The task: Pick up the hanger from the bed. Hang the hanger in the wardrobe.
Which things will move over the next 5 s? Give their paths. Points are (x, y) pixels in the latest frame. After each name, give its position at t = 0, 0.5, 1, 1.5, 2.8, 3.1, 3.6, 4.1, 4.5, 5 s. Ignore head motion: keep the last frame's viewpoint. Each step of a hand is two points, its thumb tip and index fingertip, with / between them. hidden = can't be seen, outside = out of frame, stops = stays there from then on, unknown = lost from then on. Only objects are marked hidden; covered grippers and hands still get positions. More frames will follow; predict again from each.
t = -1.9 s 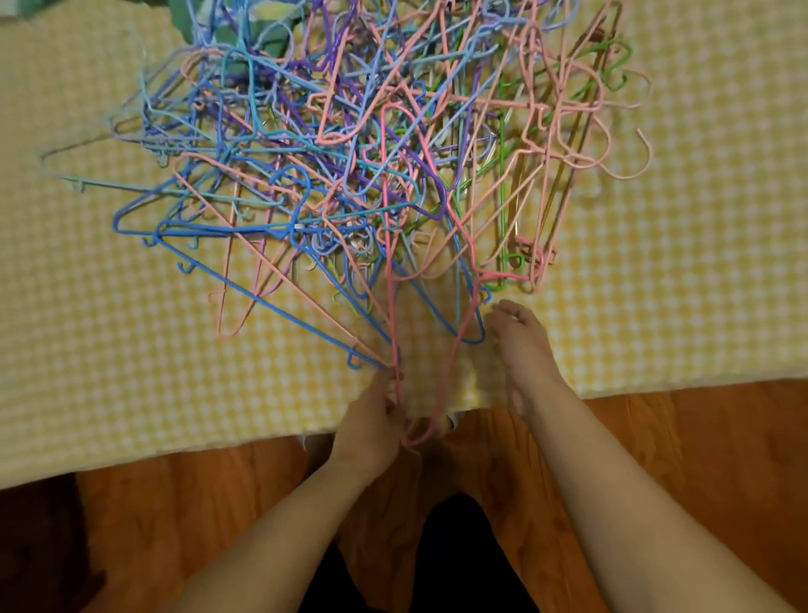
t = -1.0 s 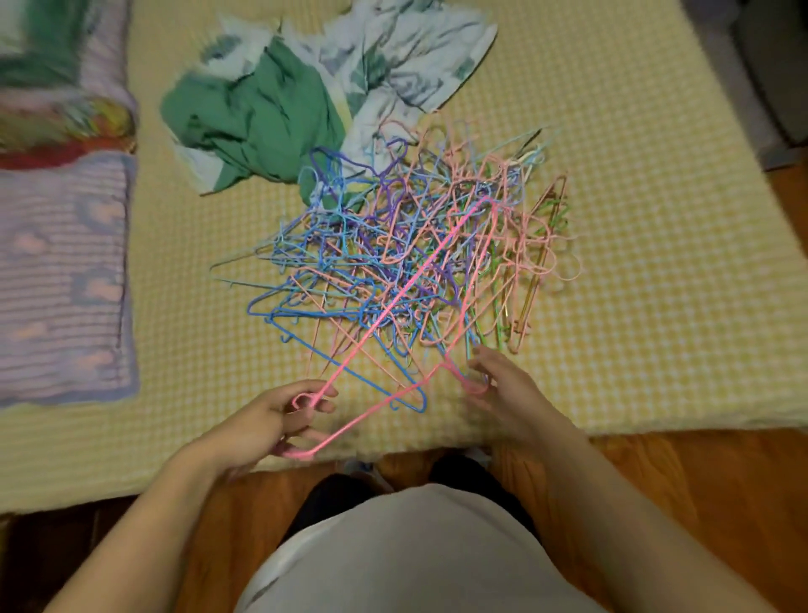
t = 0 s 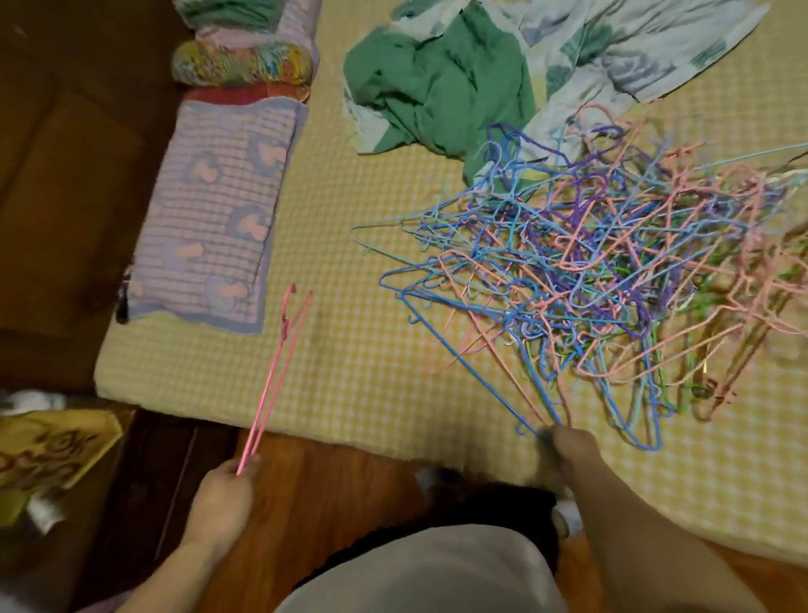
bright pink hanger: (274, 373) (316, 321) (390, 196) (513, 285) hidden hidden hidden hidden hidden hidden
blue hanger: (480, 351) (481, 372) (633, 241) (692, 564) hidden hidden hidden hidden hidden hidden
left hand: (251, 452)/(257, 462) (311, 411)/(316, 399) (354, 284)/(374, 259) (431, 320)/(467, 327) unknown
right hand: (541, 445)/(545, 451) (532, 445)/(524, 445) (664, 449)/(671, 382) outside unknown

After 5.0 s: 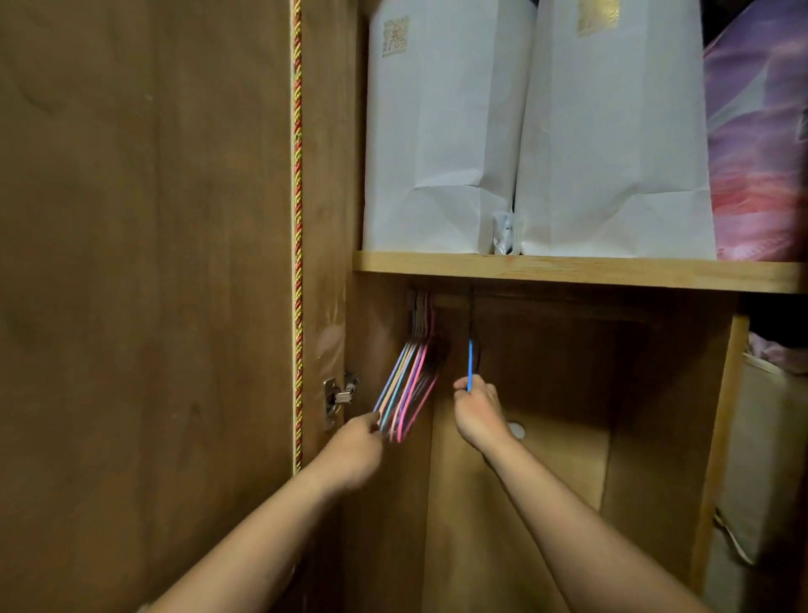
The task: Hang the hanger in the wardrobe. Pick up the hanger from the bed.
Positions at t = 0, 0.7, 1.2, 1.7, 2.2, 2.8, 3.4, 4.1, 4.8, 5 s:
blue hanger: (472, 360) (426, 415) (426, 415) hidden hidden hidden hidden hidden hidden hidden
left hand: (385, 427)/(389, 412) (357, 491)/(351, 465) outside unknown
right hand: (464, 390)/(457, 386) (397, 455)/(435, 446) outside unknown

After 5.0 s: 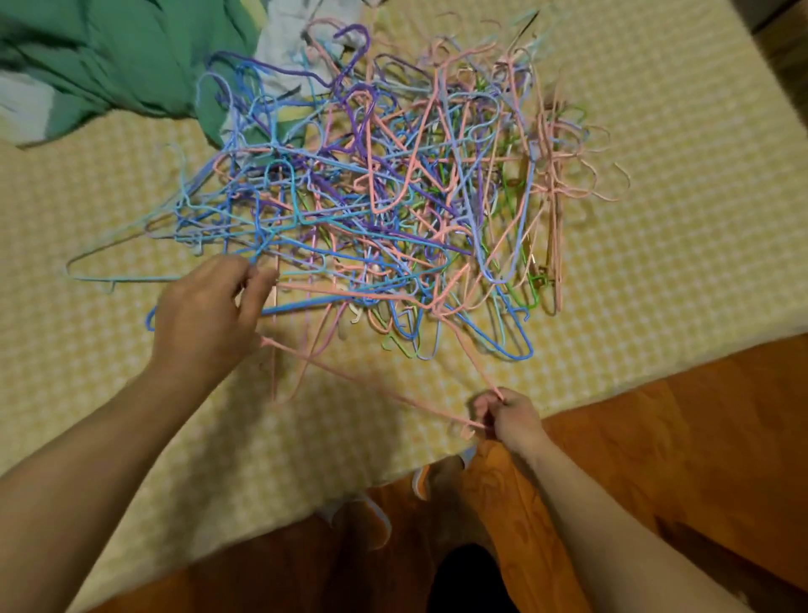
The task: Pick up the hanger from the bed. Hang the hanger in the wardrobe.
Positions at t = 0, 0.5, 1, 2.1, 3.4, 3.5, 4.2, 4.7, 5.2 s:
peach pink hanger: (385, 339) (352, 340) (277, 400) (251, 231) hidden hidden hidden hidden hidden
pale blue hanger: (486, 202) (486, 202) (455, 216) outside hidden hidden hidden hidden hidden
left hand: (266, 267)/(249, 289) (226, 308)/(189, 324) (96, 440)/(59, 488) (13, 329)/(79, 363) unknown
right hand: (496, 411)/(479, 410) (487, 306)/(481, 302) (457, 276)/(462, 301) outside unknown

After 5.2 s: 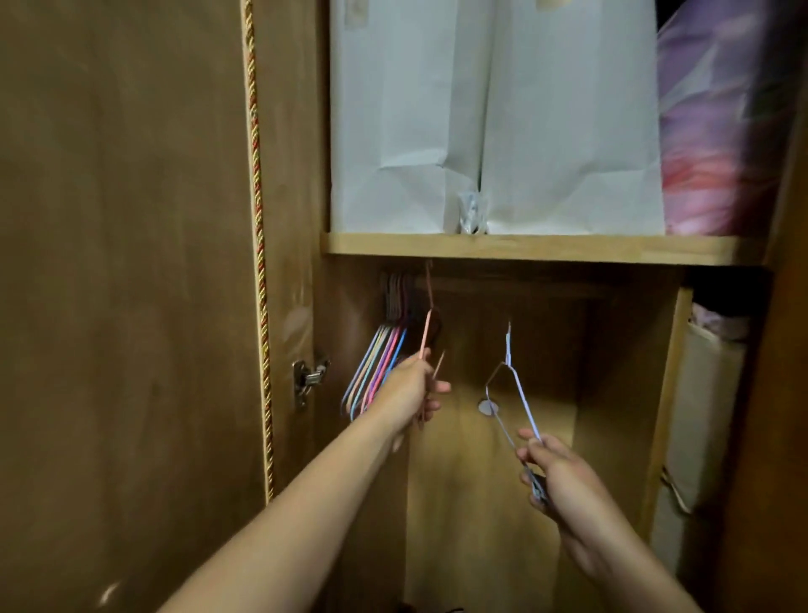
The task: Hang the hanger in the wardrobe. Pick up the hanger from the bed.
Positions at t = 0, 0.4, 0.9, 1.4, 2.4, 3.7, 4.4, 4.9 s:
peach pink hanger: (427, 354) (411, 342) (397, 347) (397, 347) hidden hidden hidden hidden
pale blue hanger: (515, 404) (514, 399) (474, 353) (400, 347) hidden hidden hidden hidden
left hand: (426, 372)/(431, 354) (410, 365)/(422, 369) (396, 379)/(387, 358) (368, 397)/(351, 356) outside unknown
right hand: (525, 442)/(510, 431) (524, 427)/(510, 416) (478, 383)/(466, 375) (385, 366)/(390, 372) outside unknown

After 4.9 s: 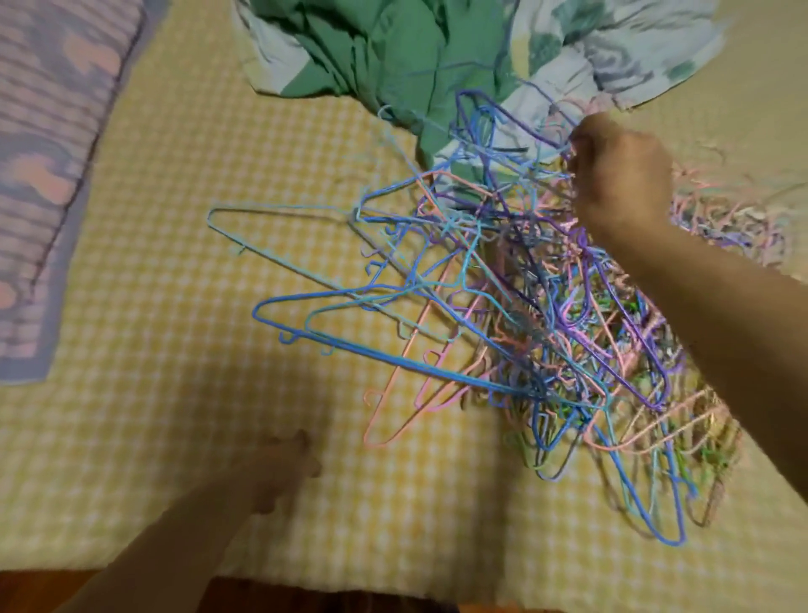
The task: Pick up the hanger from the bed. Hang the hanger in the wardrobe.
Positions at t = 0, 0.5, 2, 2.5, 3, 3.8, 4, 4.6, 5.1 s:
pale lavender hanger: (518, 126) (560, 85) (172, 404) (189, 395) (88, 388) hidden hidden hidden hidden
turquoise hanger: (423, 335) (423, 335) (407, 337) (425, 350) (566, 312) hidden hidden hidden hidden
left hand: (312, 458)/(302, 439) (312, 452)/(306, 447) (208, 465)/(214, 452) (225, 452)/(225, 436) (157, 571)/(114, 479) unknown
right hand: (584, 161)/(581, 147) (616, 162)/(606, 175) (527, 410)/(528, 381) (559, 380)/(557, 365) (663, 437)/(638, 448) unknown

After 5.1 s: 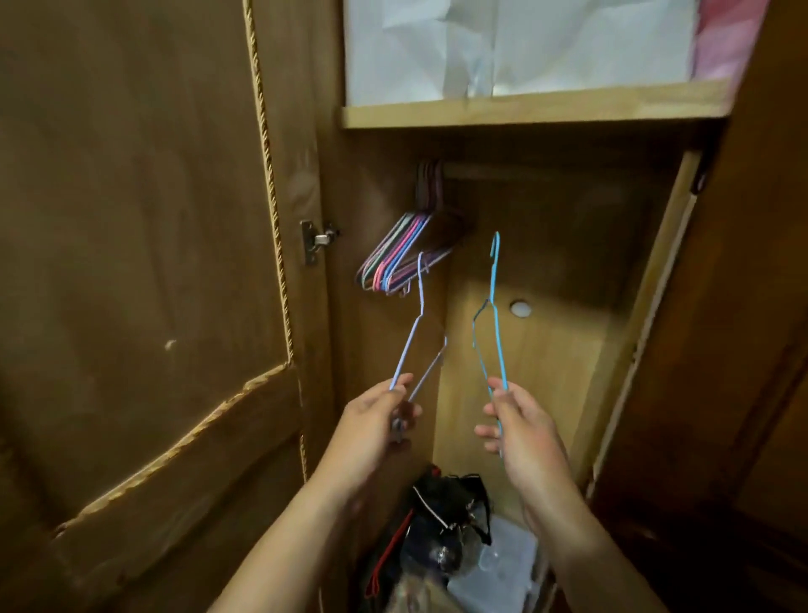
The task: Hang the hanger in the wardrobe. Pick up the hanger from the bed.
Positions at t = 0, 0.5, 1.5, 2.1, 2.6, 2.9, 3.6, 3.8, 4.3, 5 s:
pale lavender hanger: (420, 348) (433, 216) (419, 250) (419, 250) (419, 250) hidden hidden hidden hidden hidden
turquoise hanger: (491, 341) (486, 259) (447, 225) (422, 243) (421, 252) hidden hidden hidden hidden hidden
left hand: (404, 386)/(421, 378) (423, 232)/(435, 230) (385, 260)/(387, 251) (366, 274)/(378, 265) (319, 372)/(330, 360) outside unknown
right hand: (500, 388)/(485, 376) (492, 310)/(480, 303) (449, 238)/(441, 251) (409, 261)/(423, 261) (366, 369)/(359, 366) (230, 605)/outside unknown

